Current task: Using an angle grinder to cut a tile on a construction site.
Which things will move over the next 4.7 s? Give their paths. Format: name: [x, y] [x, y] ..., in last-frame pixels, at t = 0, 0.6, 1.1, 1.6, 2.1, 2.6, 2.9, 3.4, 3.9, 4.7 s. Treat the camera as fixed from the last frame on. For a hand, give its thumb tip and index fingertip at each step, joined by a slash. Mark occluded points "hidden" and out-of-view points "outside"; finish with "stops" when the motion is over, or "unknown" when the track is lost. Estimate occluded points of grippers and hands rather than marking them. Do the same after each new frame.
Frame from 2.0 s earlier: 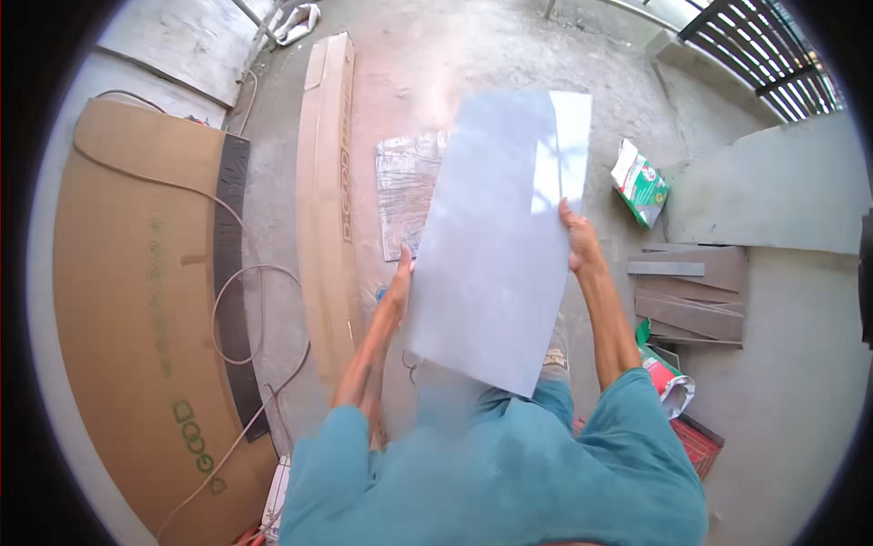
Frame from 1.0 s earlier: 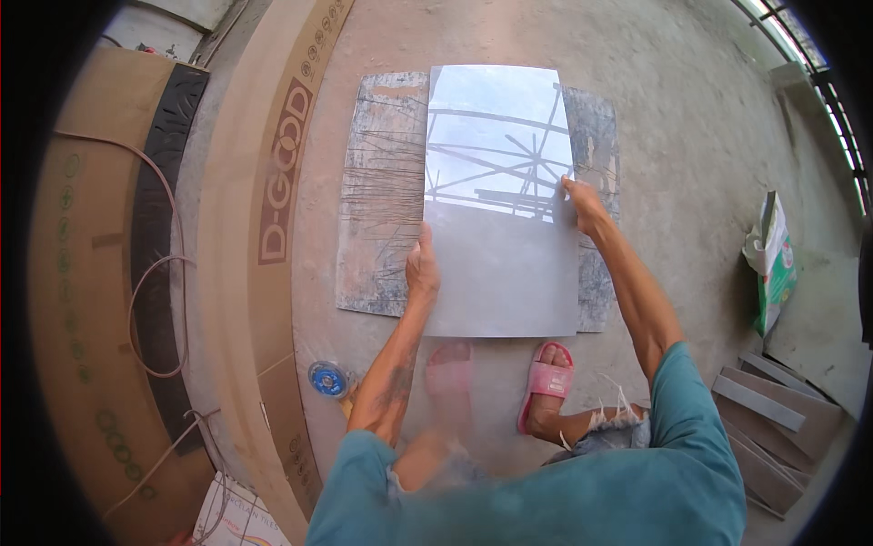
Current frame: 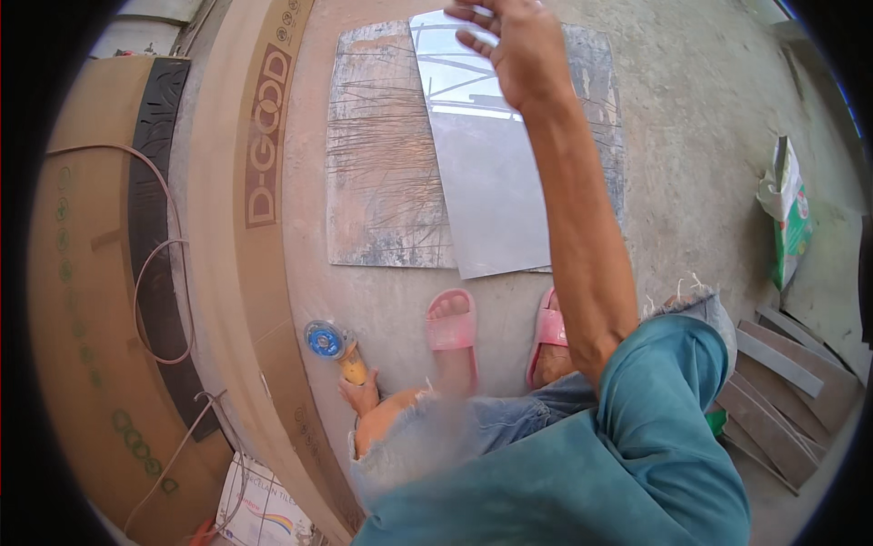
orange and black angle grinder: [348, 364] [252, 275] [347, 24] [413, 24] [433, 12] [434, 6] stops
left hand: [363, 359]/[346, 360] [271, 288]/[269, 279] [263, 51]/[302, 66] [374, 45]/[389, 64] [421, 58]/[404, 48] [442, 44]/[422, 42] [446, 29]/[434, 36] [440, 34]/[430, 38] stops
right hand: outside [283, 354]/[287, 324] [334, 106]/[288, 151] [395, 122]/[375, 108] [378, 102]/[406, 89] [395, 88]/[431, 70] [405, 84]/[441, 70] [400, 90]/[436, 76] [403, 90]/[438, 76] [412, 91]/[445, 73]

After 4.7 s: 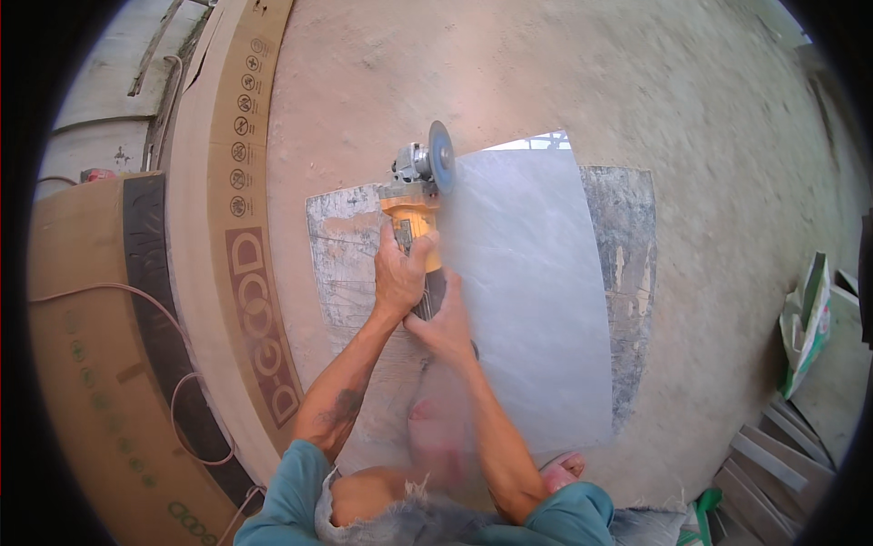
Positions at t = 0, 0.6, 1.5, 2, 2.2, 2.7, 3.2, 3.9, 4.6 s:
orange and black angle grinder: [416, 225] [416, 226] [417, 219] [418, 220] [418, 220] [415, 217] [412, 215] stops
left hand: [431, 231]/[411, 225] [433, 229]/[412, 225] [435, 228]/[412, 222] [437, 227]/[412, 225] [437, 226]/[412, 224] [435, 225]/[408, 220] [433, 222]/[403, 215] [428, 216]/[385, 205] [431, 221]/[383, 208]
right hand: [406, 307]/[440, 264] [406, 308]/[440, 264] [404, 308]/[437, 263] [405, 305]/[438, 262] [404, 306]/[438, 262] [402, 304]/[436, 260] [401, 301]/[431, 259] [386, 297]/[430, 243] [392, 301]/[432, 241]

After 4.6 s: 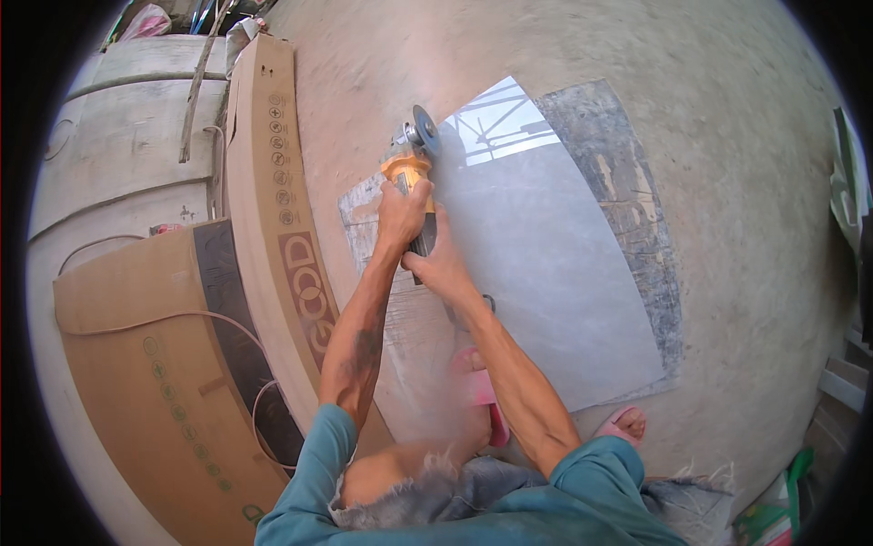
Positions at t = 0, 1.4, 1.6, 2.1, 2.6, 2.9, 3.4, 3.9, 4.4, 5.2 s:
orange and black angle grinder: [412, 179] [418, 196] [416, 200] [421, 207] [421, 214] [424, 219] [426, 225] [429, 233] [432, 244] [436, 260]
left hand: [428, 181]/[397, 188] [435, 192]/[399, 196] [435, 197]/[398, 200] [437, 203]/[403, 208] [439, 211]/[405, 215] [441, 216]/[406, 220] [443, 224]/[409, 227] [447, 234]/[412, 236] [450, 246]/[417, 248] [454, 263]/[420, 262]
right hand: [404, 251]/[438, 201] [410, 263]/[444, 211] [409, 270]/[440, 222] [413, 276]/[446, 225] [415, 284]/[448, 232] [418, 289]/[450, 235] [420, 297]/[454, 243] [423, 310]/[453, 259] [426, 318]/[458, 264] [431, 337]/[465, 281]

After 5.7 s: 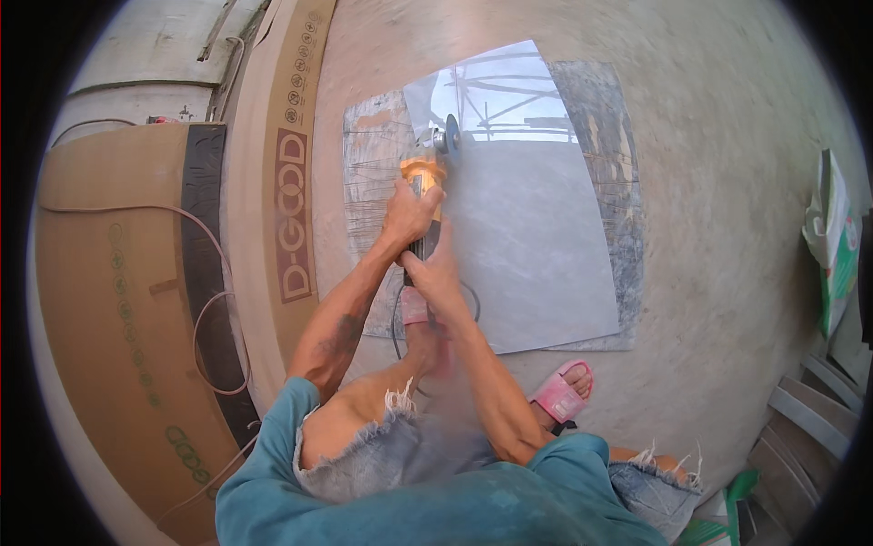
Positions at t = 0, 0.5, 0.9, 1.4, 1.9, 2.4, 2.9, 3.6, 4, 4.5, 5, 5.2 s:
orange and black angle grinder: [423, 183] [425, 193] [423, 205] [427, 206] [426, 188] [427, 166] [423, 151] [421, 135] [424, 124] [423, 115] [428, 111] [424, 105]
left hand: [440, 189]/[406, 187] [443, 202]/[409, 199] [442, 214]/[409, 211] [426, 197]/[414, 207] [426, 177]/[412, 188] [428, 157]/[412, 169] [427, 141]/[409, 155] [425, 125]/[409, 139] [426, 113]/[409, 128] [427, 106]/[410, 119] [430, 101]/[411, 116] [428, 95]/[409, 110]
right hand: [402, 250]/[444, 210] [405, 265]/[441, 227] [400, 275]/[443, 238] [399, 272]/[447, 234] [401, 253]/[445, 218] [401, 230]/[445, 197] [402, 210]/[446, 177] [401, 189]/[444, 157] [402, 178]/[437, 147] [401, 170]/[440, 141] [405, 161]/[448, 132] [403, 156]/[442, 129]

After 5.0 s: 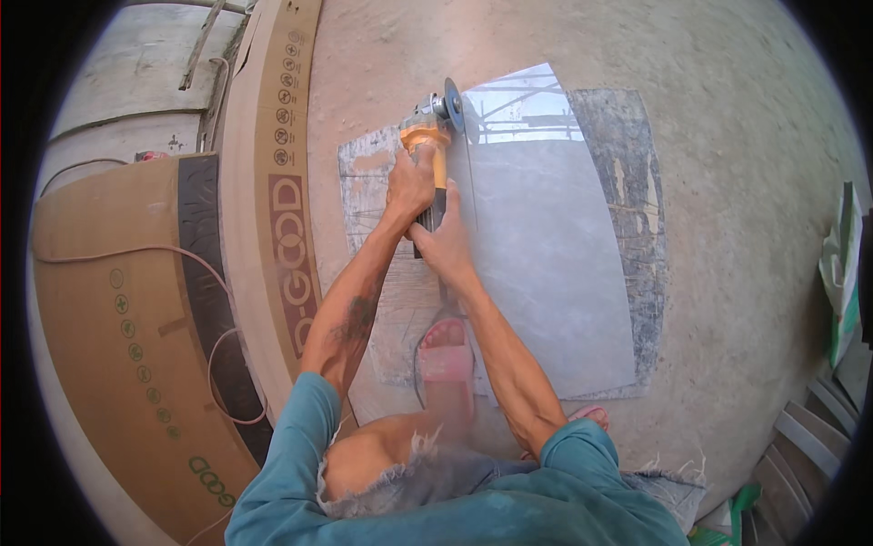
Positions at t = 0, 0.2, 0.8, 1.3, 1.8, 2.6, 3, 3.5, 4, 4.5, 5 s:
orange and black angle grinder: [427, 153] [422, 147] [425, 121] [424, 119] [422, 154] [424, 169] [426, 177] [428, 190] [430, 199] [430, 214] [426, 224]
left hand: [429, 142]/[408, 155] [426, 134]/[405, 147] [434, 113]/[409, 129] [436, 113]/[411, 127] [435, 147]/[411, 158] [442, 167]/[410, 173] [444, 174]/[409, 177] [445, 189]/[409, 189] [447, 199]/[409, 199] [448, 211]/[412, 212] [445, 225]/[412, 225]
right hand: [407, 219]/[451, 177] [405, 214]/[445, 173] [400, 183]/[445, 147] [401, 181]/[445, 146] [405, 223]/[445, 179] [407, 242]/[452, 196] [409, 248]/[452, 201] [411, 263]/[454, 214] [412, 271]/[454, 223] [415, 285]/[452, 234] [414, 299]/[453, 252]

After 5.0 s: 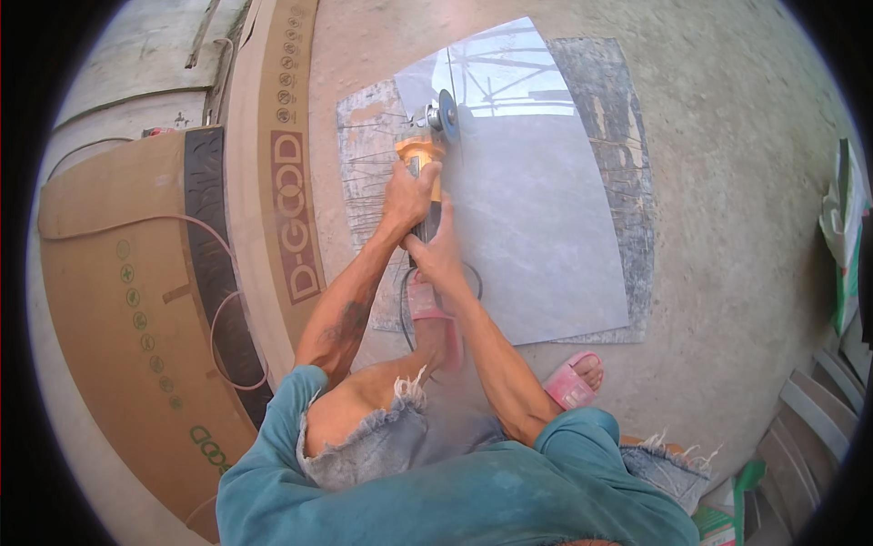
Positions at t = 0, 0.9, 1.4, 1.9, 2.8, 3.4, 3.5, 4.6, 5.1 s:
orange and black angle grinder: [420, 162] [425, 176] [429, 185] [278, 265] [402, 247] [430, 208] [429, 204] [432, 189] [433, 200]
left hand: [438, 162]/[409, 167] [443, 174]/[410, 177] [446, 184]/[414, 187] [301, 283]/[282, 262] [415, 256]/[398, 250] [440, 213]/[425, 213] [441, 211]/[425, 212] [451, 191]/[418, 189] [450, 207]/[417, 202]
right hand: [406, 230]/[446, 189] [408, 243]/[448, 201] [411, 253]/[453, 210] [291, 367]/[318, 283] [381, 321]/[430, 262] [403, 286]/[454, 236] [405, 284]/[455, 233] [412, 261]/[453, 212] [410, 277]/[451, 228]

